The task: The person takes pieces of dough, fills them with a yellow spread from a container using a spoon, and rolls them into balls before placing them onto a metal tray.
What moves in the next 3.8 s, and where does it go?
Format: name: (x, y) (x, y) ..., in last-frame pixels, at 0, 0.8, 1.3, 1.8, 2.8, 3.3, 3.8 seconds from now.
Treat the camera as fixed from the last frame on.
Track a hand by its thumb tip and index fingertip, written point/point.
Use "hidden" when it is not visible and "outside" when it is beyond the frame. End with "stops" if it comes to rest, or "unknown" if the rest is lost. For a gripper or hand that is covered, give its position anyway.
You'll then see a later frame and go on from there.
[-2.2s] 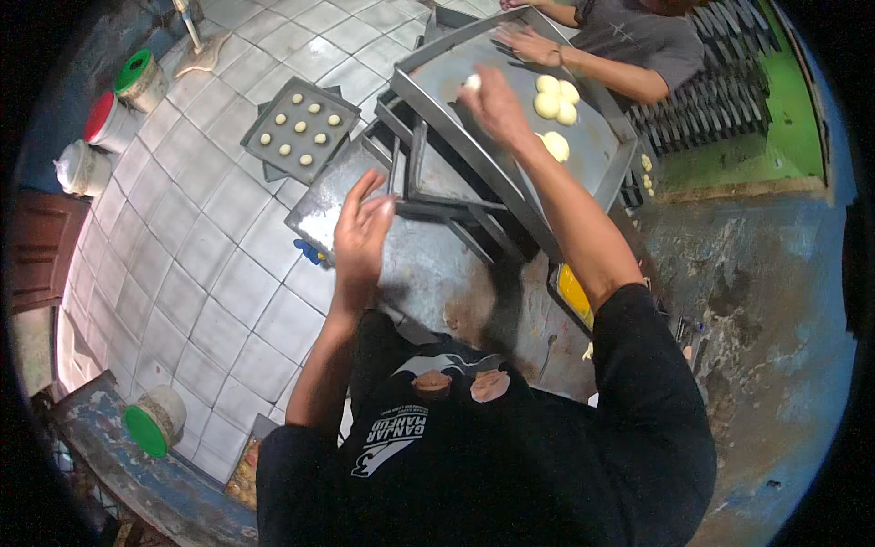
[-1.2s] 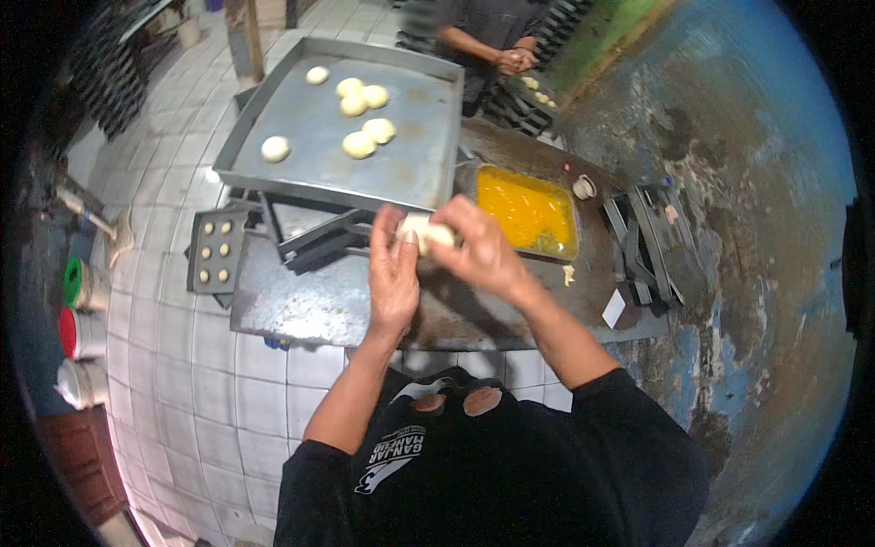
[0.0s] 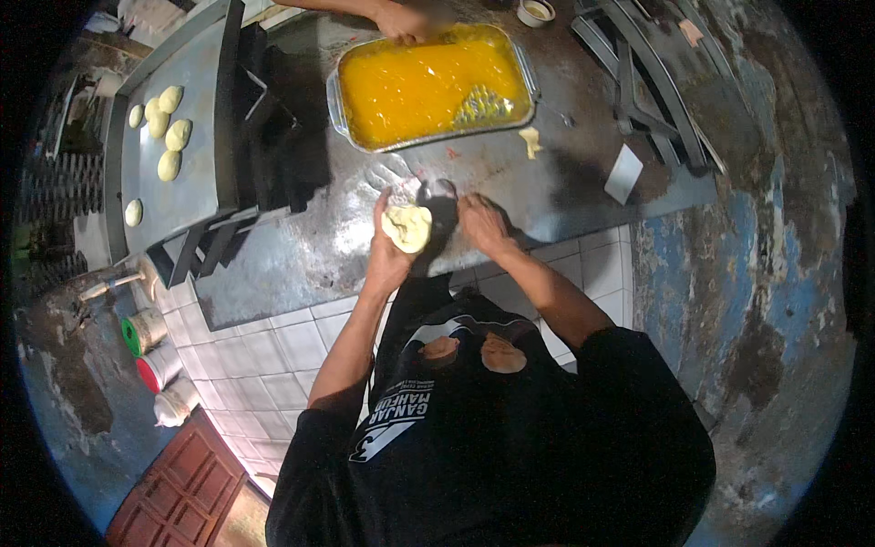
metal spoon: (454, 193) (422, 134) (483, 200) stops
pale dough ball: (406, 227) (379, 151) (446, 187) (508, 260) (347, 339) (145, 225) (154, 213)
left hand: (426, 239)/(391, 191) (396, 152)/(376, 139) (465, 199)/(452, 172) (539, 266)/(527, 248) (336, 324)/(348, 272) (160, 307)/(146, 283) (179, 336)/(172, 321)
right hand: (463, 207)/(463, 201) (440, 141)/(442, 148) (496, 197)/(499, 172) (532, 264)/(531, 238) (356, 329)/(348, 303) (148, 242)/(156, 214) (155, 216)/(153, 196)

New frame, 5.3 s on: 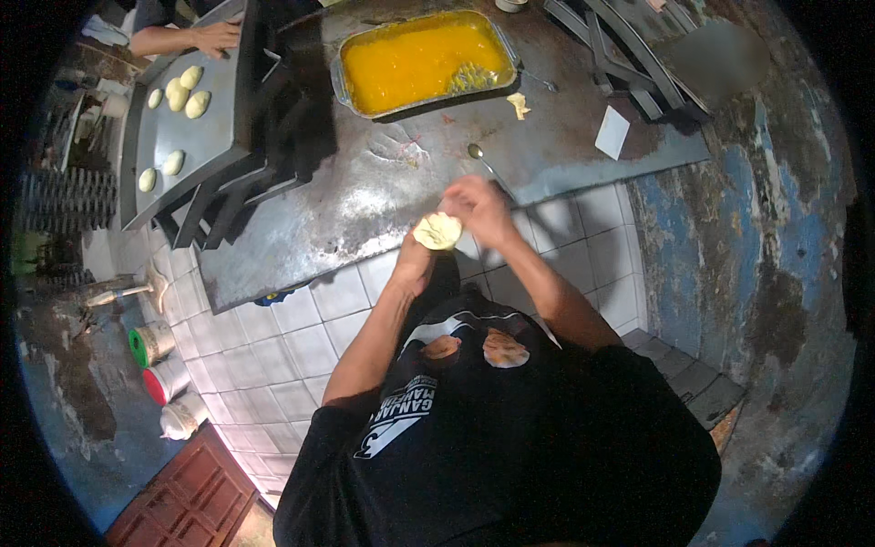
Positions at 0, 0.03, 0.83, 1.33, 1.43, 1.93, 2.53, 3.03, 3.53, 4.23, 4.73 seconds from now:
metal spoon: (487, 165) (487, 165) (427, 112) (440, 134) (457, 144) (469, 165) stops
pale dough ball: (436, 231) (432, 223) (356, 140) (411, 126) (404, 138) (477, 191) (414, 254) (296, 229) (205, 113) (206, 137) (206, 137)
pale dough ball: (197, 104) (197, 104) (197, 104) (197, 104) (197, 104) (197, 104) (197, 104) (197, 104) (197, 104) (222, 85) (309, 194)
left hand: (439, 229)/(443, 214) (438, 218)/(444, 204) (371, 136)/(357, 122) (411, 132)/(400, 114) (416, 145)/(403, 125) (511, 203)/(491, 185) (438, 251)/(435, 236) (277, 218)/(303, 199) (157, 208)/(156, 188) (173, 261)/(168, 245) (282, 183)/(314, 188)
right hand: (453, 204)/(452, 197) (462, 186)/(462, 180) (440, 107)/(446, 111) (461, 155)/(459, 146) (475, 162)/(473, 145) (532, 196)/(535, 160) (435, 263)/(419, 224) (275, 221)/(273, 175) (191, 137)/(206, 111) (208, 80)/(216, 69) (296, 222)/(297, 194)

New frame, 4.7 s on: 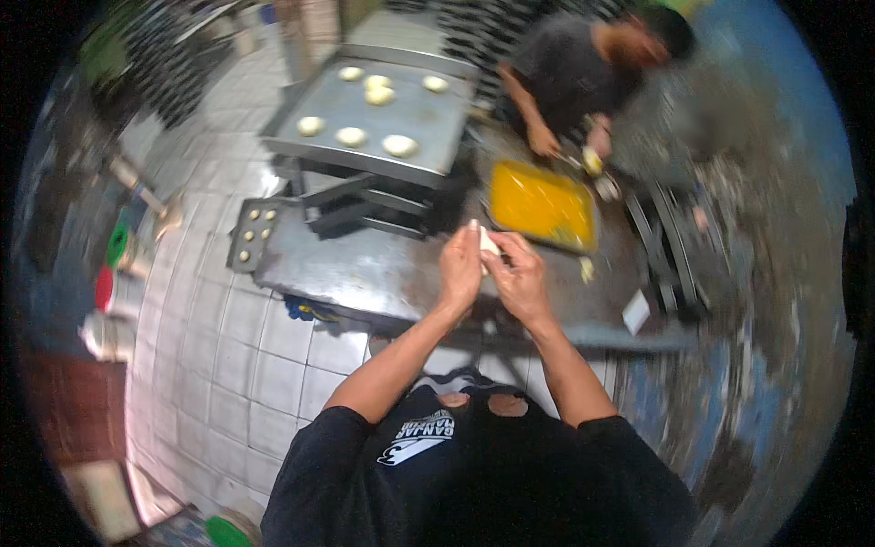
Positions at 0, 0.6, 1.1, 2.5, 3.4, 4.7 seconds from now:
metal spoon: (540, 292) (540, 292) (545, 249) hidden hidden hidden
pale dough ball: (488, 245) (503, 344) (503, 244) (561, 298) (526, 316) (422, 114)
left hand: (475, 225)/(486, 244) (509, 347)/(512, 336) (518, 259)/(511, 237) (580, 313)/(569, 292) (540, 323)/(525, 272) (289, 200)/(288, 188)
right hand: (484, 256)/(490, 239) (508, 347)/(508, 340) (546, 268)/(544, 268) (586, 314)/(588, 291) (543, 315)/(534, 279) (404, 74)/(409, 91)

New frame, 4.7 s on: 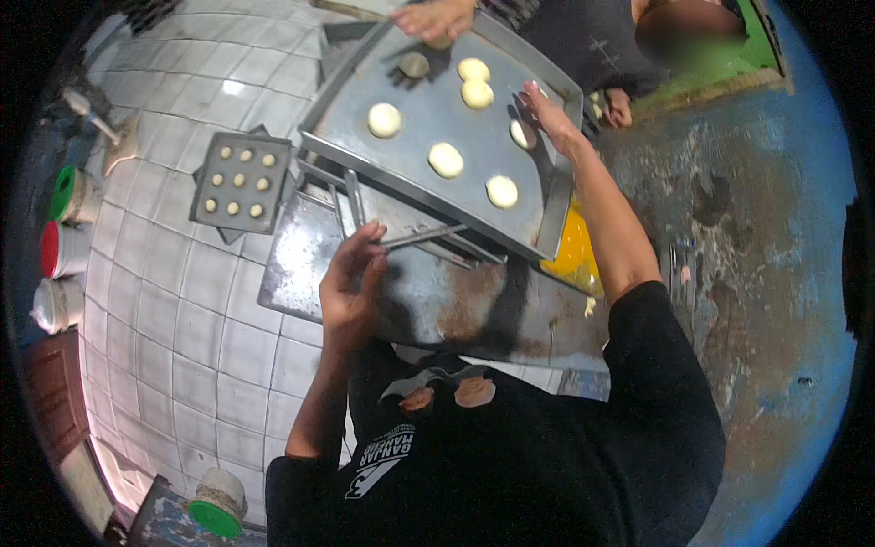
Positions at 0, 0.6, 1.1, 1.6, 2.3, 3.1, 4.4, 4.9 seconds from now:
metal spoon: hidden (555, 334) (555, 334) (545, 333) (570, 286) hidden hidden hidden
pale dough ball: (477, 94) (525, 311) (567, 384) (544, 333) (545, 277) (573, 349) (567, 390) (526, 189)
left hand: (379, 260)/(371, 230) (536, 308)/(547, 305) (552, 364)/(544, 352) (549, 350)/(554, 318) (552, 287)/(549, 272) (571, 364)/(580, 341) (576, 378)/(570, 354) (506, 229)/(467, 170)
right hand: (531, 83)/(517, 97) (549, 335)/(569, 308) (583, 388)/(584, 379) (545, 350)/(545, 344) (582, 294)/(578, 301) (586, 346)/(592, 330) (577, 386)/(588, 361) (521, 157)/(505, 165)

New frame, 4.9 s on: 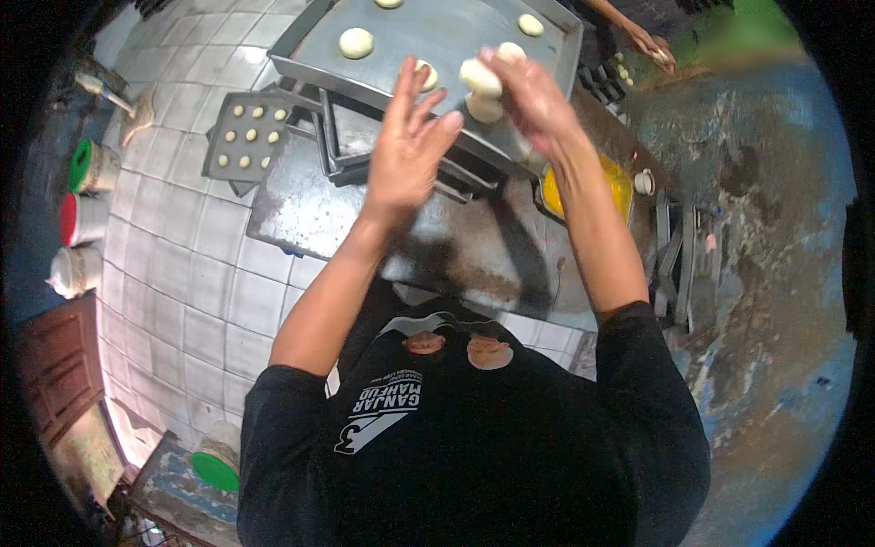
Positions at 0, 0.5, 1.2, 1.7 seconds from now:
pale dough ball: (480, 77) (450, 27) (490, 33) (490, 33)
left hand: (451, 110)/(412, 62) (291, 182)/(284, 154) (432, 231)/(427, 202) (408, 208)/(410, 183)
right hand: (482, 55)/(472, 68) (448, 13)/(448, 10) (584, 194)/(586, 175) (586, 204)/(588, 191)

